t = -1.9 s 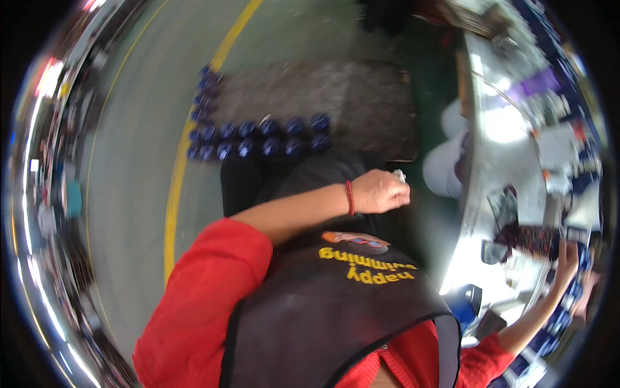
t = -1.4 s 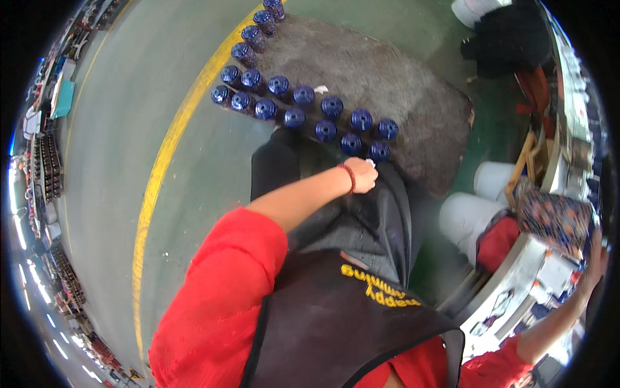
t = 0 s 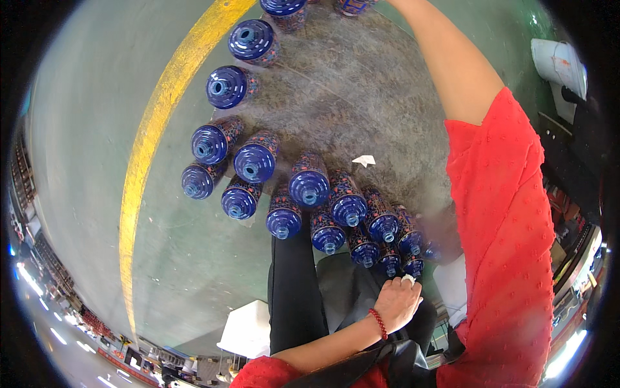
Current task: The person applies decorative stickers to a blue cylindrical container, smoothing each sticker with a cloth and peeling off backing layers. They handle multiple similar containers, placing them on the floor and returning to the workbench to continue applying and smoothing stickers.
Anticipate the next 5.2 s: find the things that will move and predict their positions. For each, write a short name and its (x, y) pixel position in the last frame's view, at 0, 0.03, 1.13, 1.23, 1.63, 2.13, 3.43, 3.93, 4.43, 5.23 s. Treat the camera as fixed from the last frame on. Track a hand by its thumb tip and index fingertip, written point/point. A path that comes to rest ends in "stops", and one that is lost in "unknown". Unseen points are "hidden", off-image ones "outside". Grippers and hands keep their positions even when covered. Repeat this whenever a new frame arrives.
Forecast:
blue patterned bottle: (407, 233) (407, 233) (408, 230) (410, 229) (426, 178) (328, 23) (348, 52) hidden hidden hidden
blue patterned bottle: hidden hidden (433, 245) (435, 244) (465, 221) (443, 90) hidden hidden hidden (413, 58)
blue patterned bottle: (413, 265) (413, 265) (413, 265) (413, 265) (413, 265) (413, 265) (413, 265) (409, 258) (427, 248) (318, 85)
crumpled white wipe: (408, 279) (408, 280) (408, 223) (411, 222) (401, 158) hidden hidden (399, 232) (411, 285) (409, 289)
left hand: (420, 299)/(413, 291) (419, 299)/(413, 292) (402, 238)/(408, 231) (407, 236)/(411, 231) (419, 182)/(415, 169) (325, 22)/(318, 11) (348, 25)/(338, 5) (409, 250)/(408, 243) (408, 301)/(405, 299) (406, 305)/(404, 301)
right hand: outside outside (423, 243)/(431, 236) (426, 242)/(434, 236) (459, 219)/(466, 213) (446, 88)/(455, 80) (445, 129)/(449, 116) (405, 277)/(414, 264) (431, 251)/(438, 246) (326, 69)/(338, 60)

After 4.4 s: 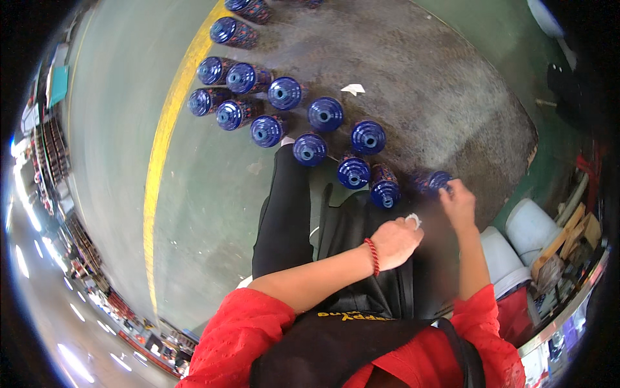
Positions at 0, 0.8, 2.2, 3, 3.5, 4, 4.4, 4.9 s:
blue patterned bottle: hidden hidden outside (460, 147) (458, 163) (454, 171) (462, 177) (470, 327)
blue patterned bottle: (435, 183) (294, 16) (281, 16) stops
crumpled white wipe: (414, 220) (408, 218) (396, 219) (335, 152) (338, 154) (341, 148) (345, 163) (405, 305)
left hand: (411, 242)/(408, 240) (406, 240)/(403, 236) (398, 241)/(394, 233) (362, 177)/(364, 137) (364, 182)/(373, 143) (364, 174)/(378, 141) (374, 192)/(384, 151) (417, 332)/(439, 309)
right hand: (441, 189)/(449, 183) (298, 9)/(307, 2) outside (563, 172)/(560, 147) (545, 189)/(538, 171) (539, 211)/(536, 193) (542, 202)/(538, 191) (490, 355)/(497, 341)

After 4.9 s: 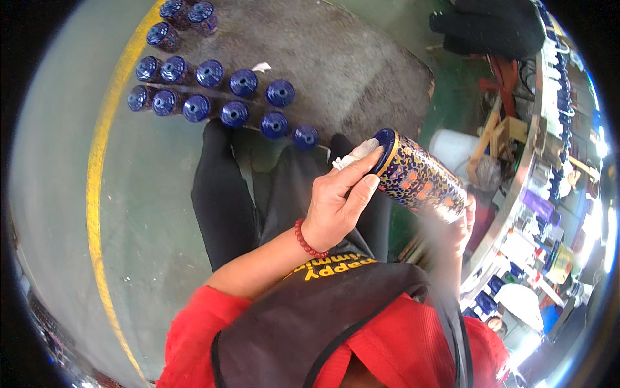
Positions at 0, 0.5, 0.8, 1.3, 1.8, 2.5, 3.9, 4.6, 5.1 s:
blue patterned bottle: (419, 178) (425, 261) (427, 271) (425, 283) (423, 283) (423, 278) (420, 268) (416, 262) (415, 260)
crumpled white wipe: (347, 160) (388, 244) (398, 259) (398, 274) (395, 270) (398, 268) (393, 260) (388, 256) (385, 255)
left hand: (372, 181)/(377, 152) (410, 264)/(417, 244) (418, 275)/(426, 260) (417, 286)/(427, 274) (412, 281)/(422, 271) (416, 279)/(423, 268) (414, 273)/(418, 259) (411, 269)/(414, 255) (405, 268)/(409, 255)
right hand: (462, 211)/(460, 200) (435, 281)/(439, 273) (430, 289)/(440, 283) (430, 301)/(433, 296) (426, 302)/(432, 299) (424, 297)/(430, 292) (424, 289)/(425, 276) (417, 287)/(425, 275) (418, 283)/(420, 268)

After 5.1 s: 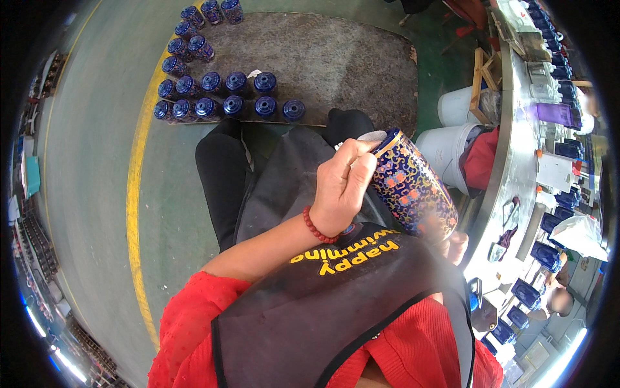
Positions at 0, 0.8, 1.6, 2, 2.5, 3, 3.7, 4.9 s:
blue patterned bottle: (413, 186) (415, 188) (391, 178) (390, 177) (388, 176) (388, 176) (385, 182) (358, 171)
crumpled white wipe: (340, 145) (327, 156) (344, 189) (346, 185) (343, 186) (347, 186) (332, 166) hidden
left hand: (371, 158)/(378, 148) (348, 168)/(363, 164) (358, 193)/(355, 182) (363, 196)/(354, 178) (359, 197)/(350, 177) (366, 199)/(352, 176) (351, 192)/(359, 177) (370, 117)/(372, 131)
right hand: (440, 238)/(440, 223) (471, 211)/(465, 204) (425, 147)/(419, 147) (419, 146)/(413, 146) (418, 144)/(412, 144) (419, 145)/(411, 145) (415, 154)/(409, 150) (491, 253)/(502, 230)

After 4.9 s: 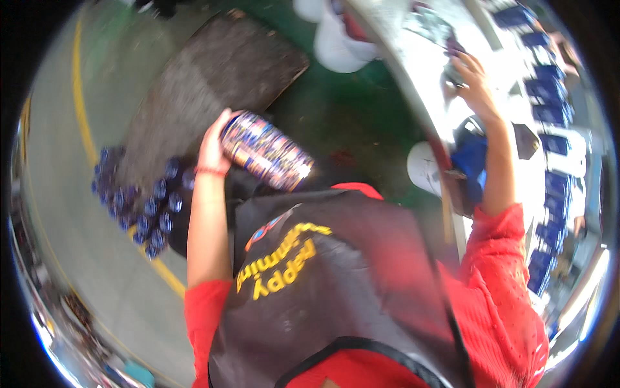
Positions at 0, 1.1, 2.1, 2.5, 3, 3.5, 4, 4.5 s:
small black scraper: hidden (484, 112) (299, 192) (340, 163) hidden hidden hidden hidden
left hand: (227, 110)/(244, 114) (241, 104)/(249, 114) (244, 107)/(252, 116) (241, 111)/(248, 119) (234, 116)/(244, 120) (232, 119)/(241, 123) stops
right hand: (469, 88)/(455, 56) (481, 116)/(484, 102) (322, 199)/(305, 192) (340, 162)/(328, 154) (304, 178)/(304, 150) (305, 184)/(305, 153) (308, 183)/(303, 153) (310, 179)/(302, 152)

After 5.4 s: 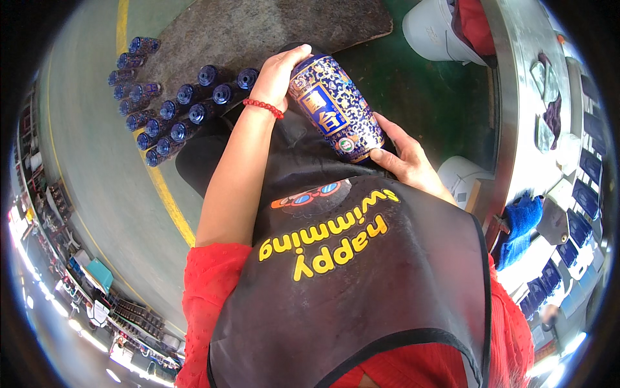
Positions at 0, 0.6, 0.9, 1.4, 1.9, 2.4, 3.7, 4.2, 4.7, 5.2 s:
blue patterned bottle: (334, 107) (333, 107) (333, 107) (331, 107) (331, 107) (332, 106) (302, 127) (453, 286) (517, 269) (523, 261)
left hand: (305, 47)/(314, 56) (305, 46)/(313, 56) (303, 46)/(313, 56) (302, 47)/(310, 58) (301, 48)/(309, 57) (301, 46)/(309, 56) outside (591, 178)/(568, 198) (565, 249)/(544, 240) (574, 246)/(552, 213)
right hand: (371, 153)/(372, 120) (374, 145)/(370, 117) (380, 138)/(369, 118) (380, 137)/(368, 119) (379, 134)/(365, 118) (373, 144)/(366, 118) (354, 191)/(365, 178) (407, 295)/(449, 333) (476, 285)/(507, 302) (486, 273)/(518, 287)

